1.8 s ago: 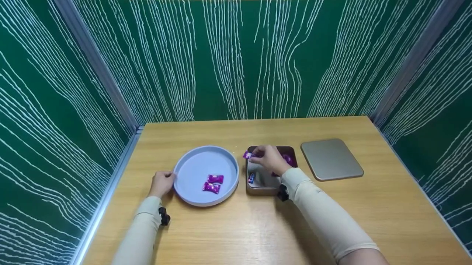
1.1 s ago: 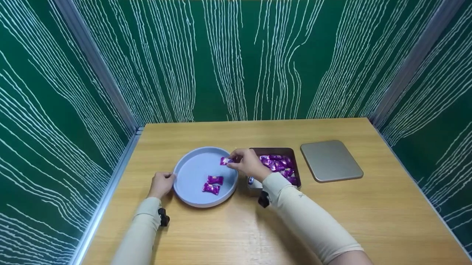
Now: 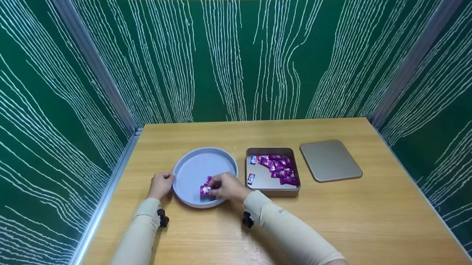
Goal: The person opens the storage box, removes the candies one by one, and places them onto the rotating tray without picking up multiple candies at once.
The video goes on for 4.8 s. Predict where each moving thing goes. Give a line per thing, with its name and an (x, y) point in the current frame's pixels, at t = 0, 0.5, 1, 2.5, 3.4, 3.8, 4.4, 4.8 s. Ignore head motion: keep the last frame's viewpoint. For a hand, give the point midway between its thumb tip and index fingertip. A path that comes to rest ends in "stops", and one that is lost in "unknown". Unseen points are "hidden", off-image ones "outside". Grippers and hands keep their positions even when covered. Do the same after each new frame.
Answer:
small purple candy with blue-white label: (251, 179) (251, 179) (251, 179) (251, 179) (251, 178) (252, 175) (245, 161) (233, 170)
right hand: (219, 191) (219, 193) (218, 191) (260, 169) (261, 178) (263, 174) (253, 162) (242, 169)

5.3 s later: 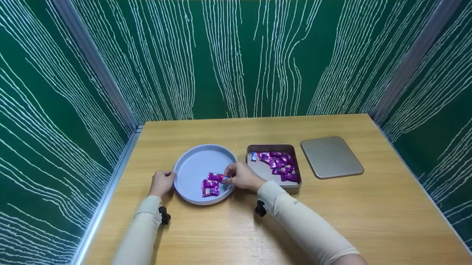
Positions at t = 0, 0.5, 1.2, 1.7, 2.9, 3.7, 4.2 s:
right hand: (234, 179) (232, 184) (233, 179) (245, 163) (275, 158) (272, 160) (271, 156)

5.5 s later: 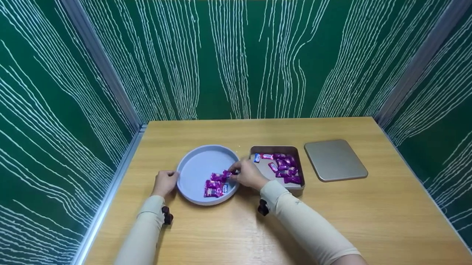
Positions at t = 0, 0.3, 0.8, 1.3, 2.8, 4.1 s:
small pink candy with white label: (274, 167) (274, 167) (274, 167) (274, 167) (270, 168) (263, 165)
right hand: (238, 174) (237, 178) (237, 179) (245, 168) (279, 168) (271, 165)

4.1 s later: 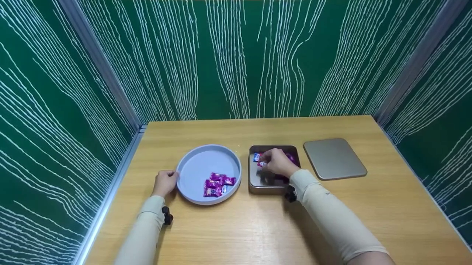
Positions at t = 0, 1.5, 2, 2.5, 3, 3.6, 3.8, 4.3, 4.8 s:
small pink candy with white label: (262, 164) (225, 173) (227, 173) (233, 171) stops
right hand: (270, 164) (234, 174) (233, 175) (239, 168) (259, 164) (281, 167) (285, 169) (286, 175) (284, 178)

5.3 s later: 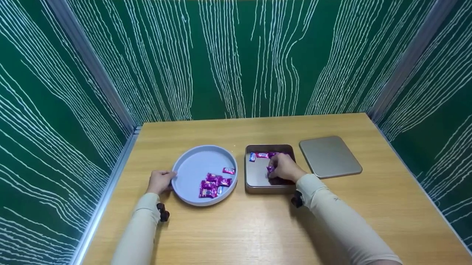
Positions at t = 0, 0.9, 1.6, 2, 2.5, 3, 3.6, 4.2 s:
purple wrapped candy: (271, 170) (236, 161) (224, 180) (221, 184) (221, 190) stops
right hand: (279, 173) (242, 163) (232, 176) (232, 175) (246, 167) (266, 168) (285, 173) (289, 177)

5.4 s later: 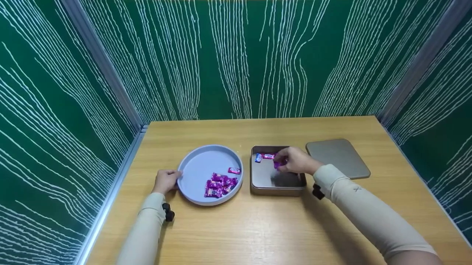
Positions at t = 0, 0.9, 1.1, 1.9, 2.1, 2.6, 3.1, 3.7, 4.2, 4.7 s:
purple wrapped candy: (280, 165) (238, 165) (231, 170) (222, 181) stops
right hand: (285, 165) (244, 165) (237, 169) (229, 181) (229, 182) (232, 173) (255, 158) (279, 161) (291, 163) (288, 166)

